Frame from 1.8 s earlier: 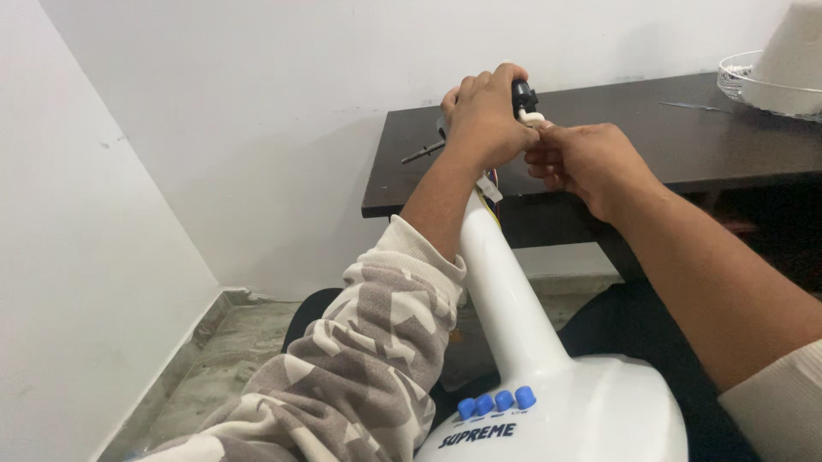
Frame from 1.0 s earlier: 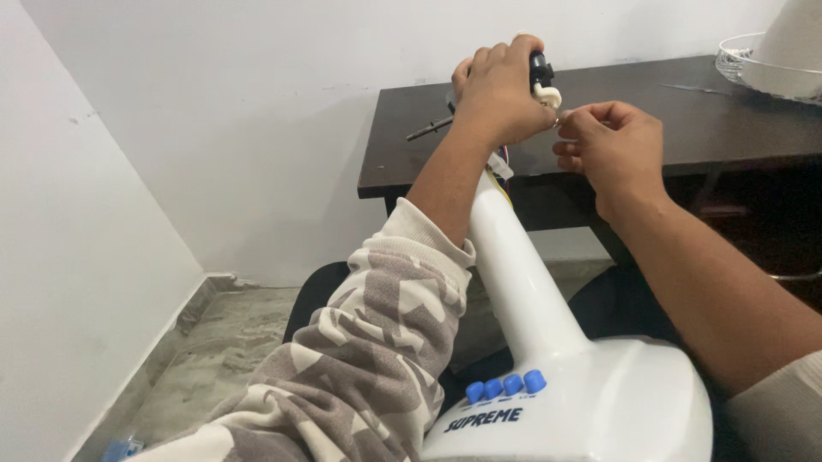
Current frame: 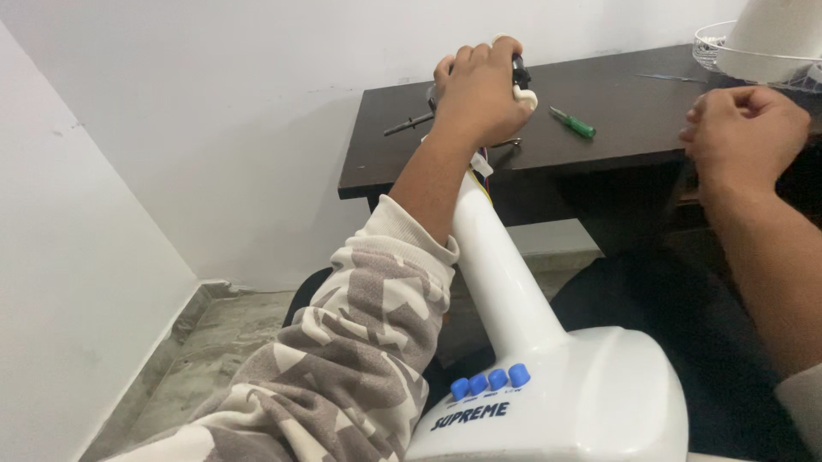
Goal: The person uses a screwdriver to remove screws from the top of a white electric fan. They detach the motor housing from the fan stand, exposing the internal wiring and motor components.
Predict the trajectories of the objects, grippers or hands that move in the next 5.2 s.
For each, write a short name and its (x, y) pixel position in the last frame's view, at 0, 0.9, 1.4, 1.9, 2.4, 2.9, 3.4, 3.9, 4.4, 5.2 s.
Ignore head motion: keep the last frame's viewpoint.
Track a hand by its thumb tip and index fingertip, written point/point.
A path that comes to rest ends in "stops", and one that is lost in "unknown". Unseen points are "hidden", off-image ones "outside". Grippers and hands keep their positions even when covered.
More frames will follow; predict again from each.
white electric fan: (510, 302) (492, 301) (496, 296) (487, 307) (485, 308) (486, 305) (484, 294) (489, 289) (485, 293) (507, 295)
left hand: (524, 101)/(515, 53) (515, 108)/(512, 60) (506, 109)/(500, 60) (508, 117)/(505, 65) (510, 119)/(510, 68) (504, 108)/(501, 61) (468, 103)/(474, 54) (480, 100)/(470, 46) (490, 99)/(473, 39) (498, 93)/(500, 34)
right hand: (719, 106)/(706, 108) (714, 108)/(736, 109) (664, 132)/(672, 124) (647, 116)/(671, 114) (662, 101)/(698, 102) (663, 100)/(705, 106) (671, 106)/(721, 90) (679, 111)/(710, 110) (678, 110)/(711, 105) (575, 52)/(565, 66)

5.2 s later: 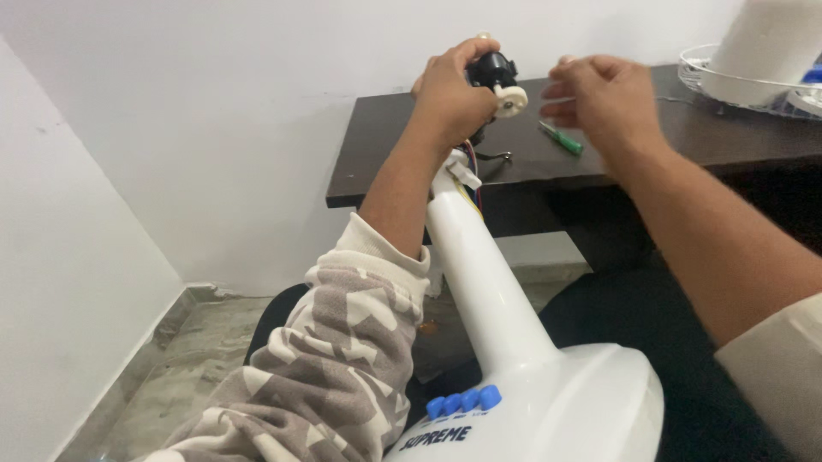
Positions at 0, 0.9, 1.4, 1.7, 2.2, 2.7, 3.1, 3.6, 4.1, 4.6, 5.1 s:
white electric fan: (498, 305) (473, 298) (476, 302) (480, 305) (500, 291) (485, 271) (502, 255) (511, 250) (520, 259) stops
green-handled screwdriver: (563, 139) (563, 139) (563, 139) (555, 130) (523, 140) (518, 149) (507, 115) (501, 145) (495, 133) stops
left hand: (494, 104)/(497, 47) (434, 102)/(434, 51) (451, 127)/(448, 78) (459, 142)/(461, 94) (481, 132)/(458, 108) (480, 110)/(459, 101) (481, 100)/(458, 97) stops
right hand: (570, 68)/(560, 81) (459, 84)/(451, 110) (483, 104)/(472, 123) (575, 126)/(595, 122) (555, 131)/(539, 139) (510, 145)/(517, 151) (514, 130)/(526, 127) (504, 139)/(496, 144) (497, 133)/(501, 140) stops

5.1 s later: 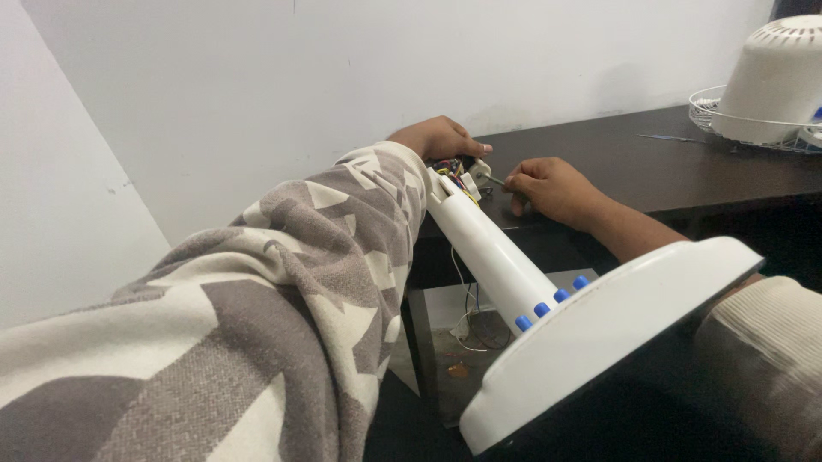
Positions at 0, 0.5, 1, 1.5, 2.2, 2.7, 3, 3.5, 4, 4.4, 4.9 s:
right hand: (509, 181)/(507, 196) (506, 188)/(506, 204) (506, 186)/(506, 199) (504, 189)/(507, 203) (505, 190)/(509, 205) (503, 189)/(508, 203) (504, 188)/(508, 202) (503, 189)/(509, 201) (504, 190)/(509, 200) (501, 194)/(509, 193) (502, 202)/(510, 195)

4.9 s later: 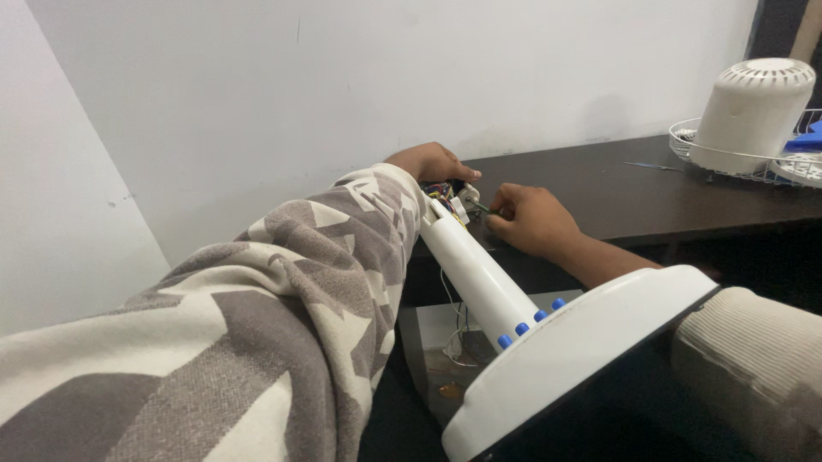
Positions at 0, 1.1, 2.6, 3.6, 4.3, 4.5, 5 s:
white electric fan: (510, 314) (508, 312) (515, 310) (516, 315) (512, 374) (514, 373) (506, 371)
left hand: (478, 177)/(457, 185) (478, 178)/(458, 184) (483, 176)/(456, 180) (481, 175)/(463, 174) (490, 180)/(470, 178) (489, 172)/(472, 172) (487, 168)/(472, 169)
right hand: (493, 222)/(501, 215) (486, 211)/(496, 211) (494, 204)/(488, 223) (489, 207)/(499, 215) (496, 222)/(506, 235) (498, 217)/(501, 231) (506, 211)/(501, 219)

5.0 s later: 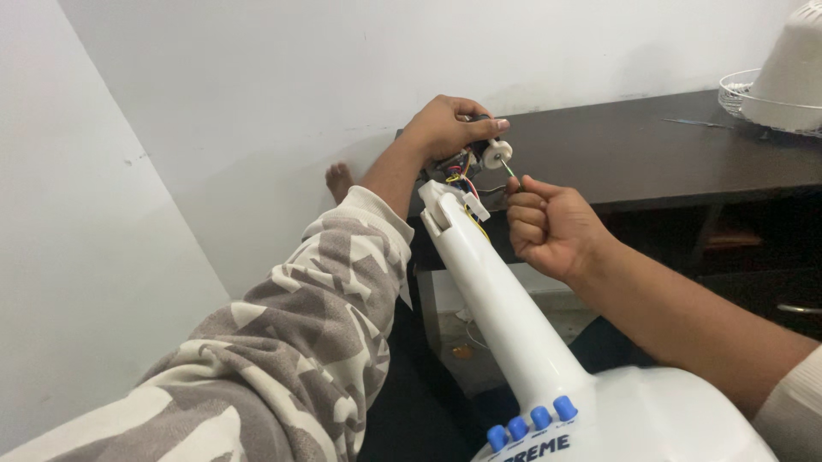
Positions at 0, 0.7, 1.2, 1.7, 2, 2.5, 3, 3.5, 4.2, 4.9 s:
white electric fan: (519, 341) (523, 348) (523, 345) (527, 346) (513, 342) (518, 342) (523, 330) (560, 316) (562, 310) (569, 305)
green-handled screwdriver: (514, 177) (514, 176) (516, 178) (532, 179) (520, 180) (541, 182) (533, 174) (530, 167) (544, 172) (539, 168)
left hand: (508, 127)/(491, 129) (510, 131)/(494, 133) (510, 134)/(491, 134) (515, 131)/(496, 127) (518, 136)/(501, 134) (521, 138)/(503, 139) (514, 138)/(496, 136) (515, 139)/(490, 144) (513, 135)/(479, 144) (510, 143)/(477, 145)
right hand: (526, 175)/(521, 184) (513, 180)/(502, 199) (527, 174)/(509, 204) (527, 183)/(530, 185) (530, 184)/(523, 197) (529, 180)/(536, 176) (530, 166)/(538, 173) (528, 170)/(532, 166) (534, 182)/(526, 174) (549, 172)/(555, 163)

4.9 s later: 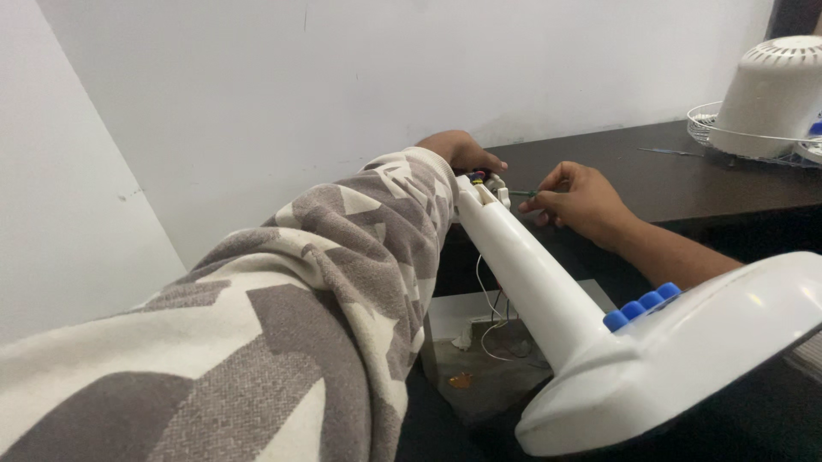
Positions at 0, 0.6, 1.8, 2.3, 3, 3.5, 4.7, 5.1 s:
white electric fan: (566, 326) (563, 330) (587, 304) (572, 315) (568, 318) (562, 317) (553, 320) (548, 318)
green-handled screwdriver: (530, 194) (526, 199) (530, 198) (528, 197) (524, 199) (514, 191) (519, 187) (544, 172)
left hand: (502, 172)/(470, 173) (503, 170)/(470, 171) (493, 157)/(473, 163) (494, 152)/(471, 153) (494, 152)/(468, 150) (495, 151)/(469, 147) (496, 153)/(475, 157) (496, 153)/(475, 155)
right hand: (540, 197)/(545, 189) (527, 185)/(532, 197) (525, 186)/(523, 208) (521, 182)/(519, 204) (515, 184)/(516, 205) (512, 187)/(516, 202) (510, 194)/(526, 189) (546, 187)/(554, 176)

